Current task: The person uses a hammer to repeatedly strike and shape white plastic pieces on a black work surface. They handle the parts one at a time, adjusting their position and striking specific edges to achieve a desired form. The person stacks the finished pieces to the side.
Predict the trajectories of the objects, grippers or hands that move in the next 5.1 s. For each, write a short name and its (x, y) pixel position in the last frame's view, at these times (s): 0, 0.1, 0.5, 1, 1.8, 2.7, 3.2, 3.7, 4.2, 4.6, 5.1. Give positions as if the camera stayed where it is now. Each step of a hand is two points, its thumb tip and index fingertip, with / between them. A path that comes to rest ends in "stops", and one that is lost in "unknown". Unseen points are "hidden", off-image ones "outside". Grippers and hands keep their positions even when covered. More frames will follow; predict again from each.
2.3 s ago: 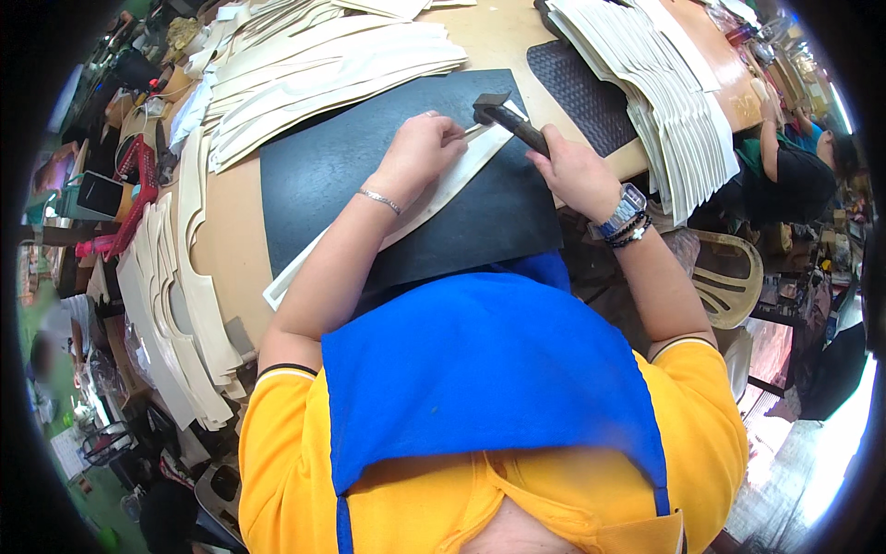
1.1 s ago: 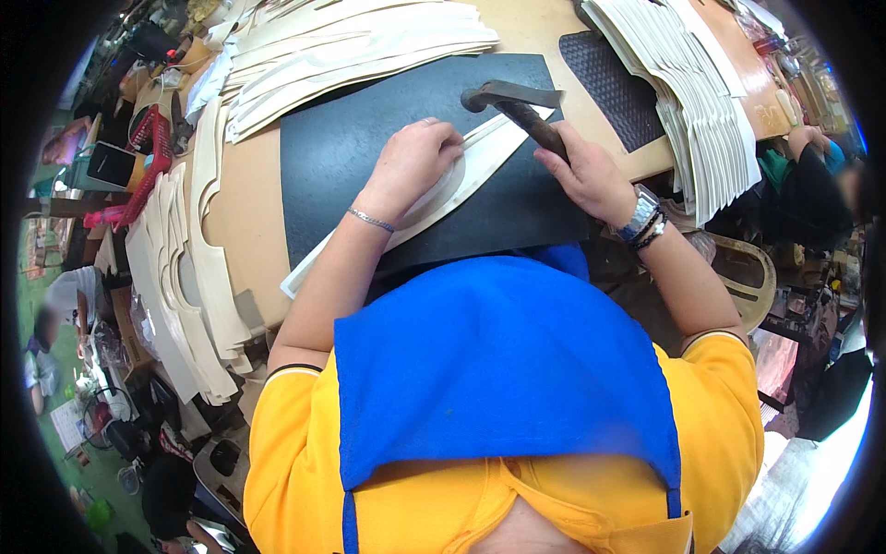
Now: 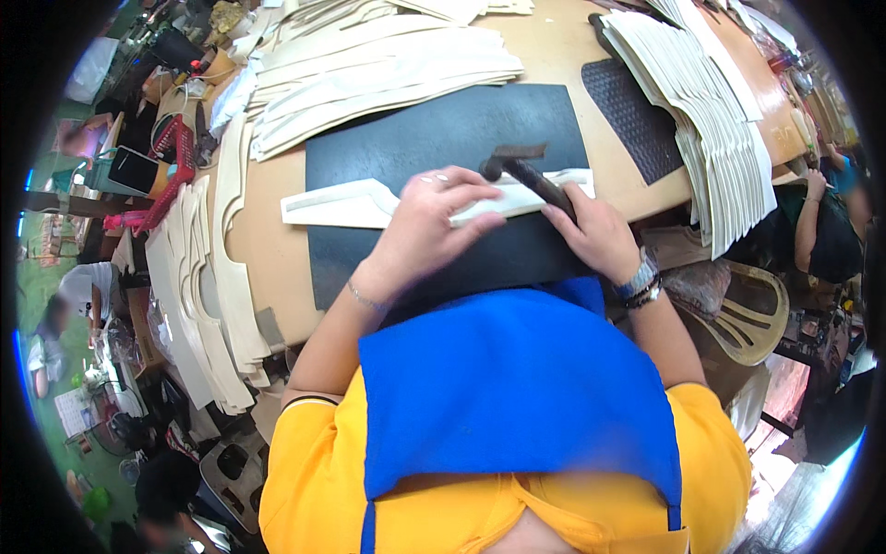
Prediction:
long white notched piece: hidden hidden (301, 78) (301, 78) (362, 43) (400, 113) (405, 119) (407, 119) (401, 119) (389, 115) (384, 123)
left hand: (495, 222)/(497, 199) (550, 287)/(550, 254) (326, 542)/(519, 493) (453, 60)/(433, 34) (366, 42)/(362, 50) (427, 88)/(416, 66) (429, 89)/(420, 68) (430, 61)/(420, 46) (439, 99)/(436, 87) (434, 76)/(432, 75) (435, 89)/(434, 84)

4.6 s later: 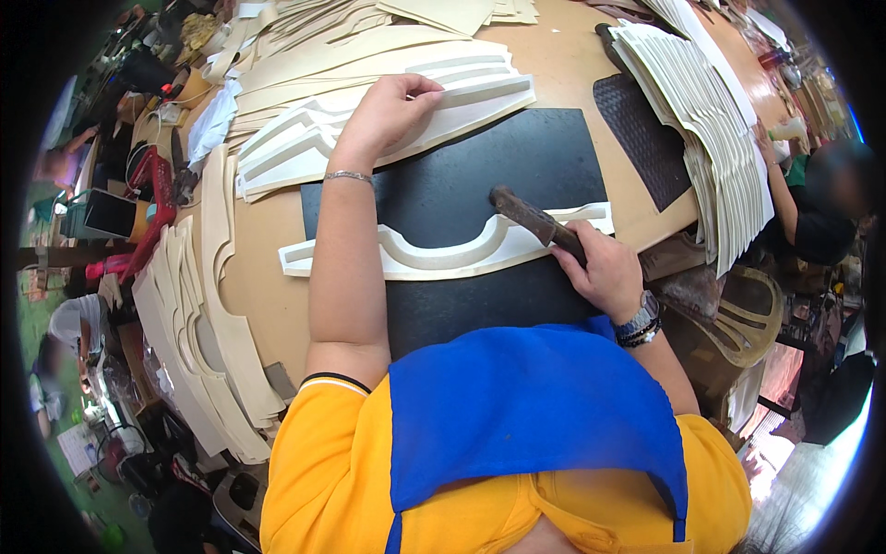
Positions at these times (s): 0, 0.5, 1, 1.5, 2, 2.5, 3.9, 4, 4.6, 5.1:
dark metal hammer: (539, 224) (544, 223) (543, 222) (558, 213) (585, 225) (572, 233) (573, 222) (573, 222) (572, 216) (558, 206)
long white notched piece: (442, 265) (442, 265) (442, 265) (442, 265) (459, 258) (462, 262) (486, 240) (487, 242) (490, 244) (481, 247)
left hand: (442, 99)/(438, 96) (444, 113)/(440, 106) (429, 125)/(409, 103) (485, 117)/(488, 100) (484, 258)/(473, 222) (479, 252)/(462, 240) (510, 224)/(490, 216) (510, 223)/(494, 214) (512, 224)/(510, 214) (500, 235)/(498, 217)
right hand: (557, 249)/(569, 230) (559, 252)/(571, 231) (560, 252)/(572, 233) (574, 251)/(585, 229) (594, 263)/(605, 244) (583, 268)/(596, 259) (584, 254)/(600, 246) (585, 255)/(599, 246) (577, 245)/(593, 229) (576, 234)/(587, 215)

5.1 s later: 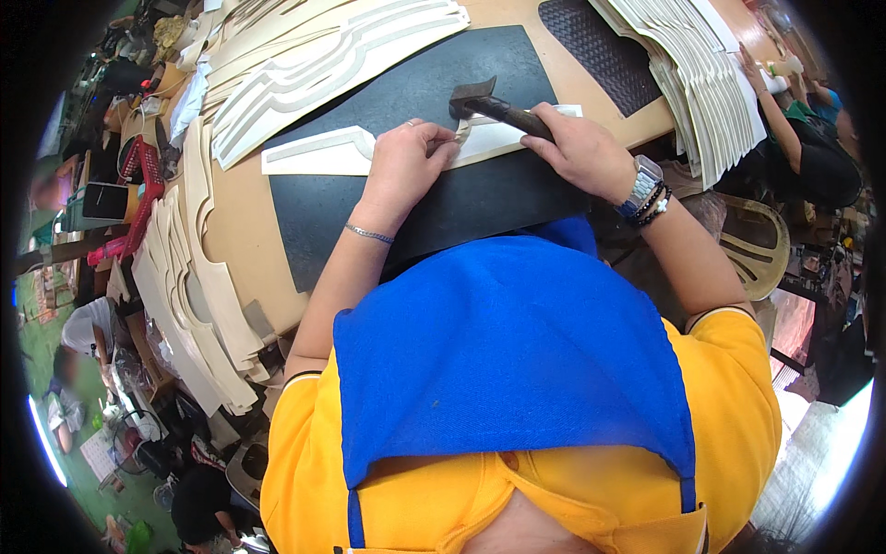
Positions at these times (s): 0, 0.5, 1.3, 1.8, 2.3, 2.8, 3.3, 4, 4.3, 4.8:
dark metal hammer: (505, 114) (506, 118) (519, 105) (518, 110) (504, 113) (509, 139) (514, 128) (509, 130) (501, 147) (497, 156)
long white notched piece: (424, 155) (424, 158) (441, 157) (444, 158) (442, 160) (444, 170) (463, 158) (469, 153) stops
left hand: (451, 149)/(449, 133) (452, 154)/(445, 151) (468, 148)/(454, 137) (450, 155)/(444, 149) (438, 164)/(439, 154) (442, 165)/(439, 157) (459, 163)/(454, 152) (447, 176)/(441, 168) (449, 179)/(442, 172) (434, 182)/(433, 175)
right hand: (527, 137)/(539, 120) (529, 146)/(539, 124) (543, 141)/(557, 127) (537, 142)/(551, 125) (528, 148)/(542, 131) (535, 163)/(547, 140) (537, 152)/(546, 131) (529, 168)/(537, 145) (525, 180)/(539, 161) (522, 187)/(531, 164)

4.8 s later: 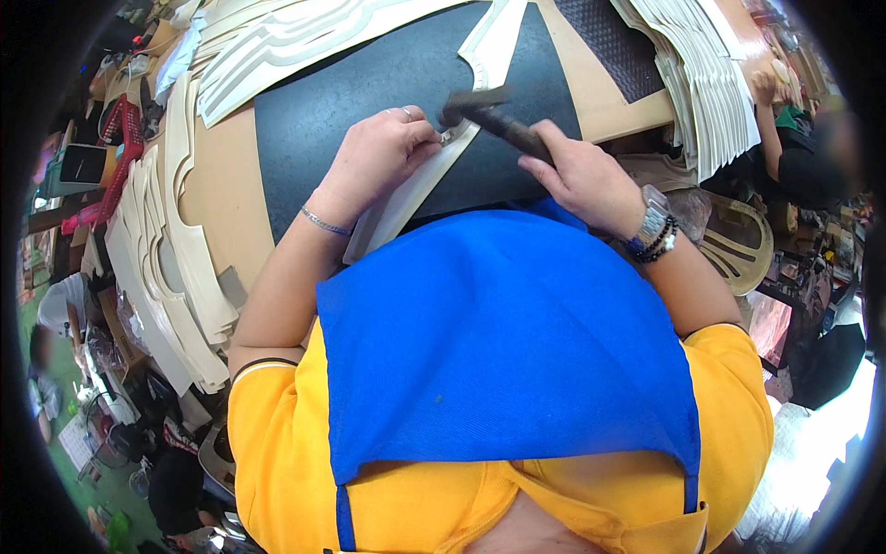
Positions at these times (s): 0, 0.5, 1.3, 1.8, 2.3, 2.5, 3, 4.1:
dark metal hammer: (501, 125) (503, 126) (498, 138) (498, 117) (480, 134) (472, 133) (482, 107) (464, 71)
long white notched piece: (473, 118) (476, 118) (473, 116) (470, 124) (475, 115) (474, 115) (479, 65) (469, 81)
left hand: (432, 147)/(431, 140) (424, 144)/(423, 141) (416, 146)/(422, 140) (411, 151)/(413, 149) (412, 172)/(416, 150) (412, 186)/(407, 163) (416, 126)/(400, 102) (390, 142)/(394, 121)
right hand: (525, 157)/(535, 136) (528, 160)/(543, 143) (521, 174)/(536, 156) (516, 163)/(524, 140) (511, 166)/(521, 148) (503, 166)/(509, 145) (506, 142)/(521, 126) (482, 110)/(490, 90)

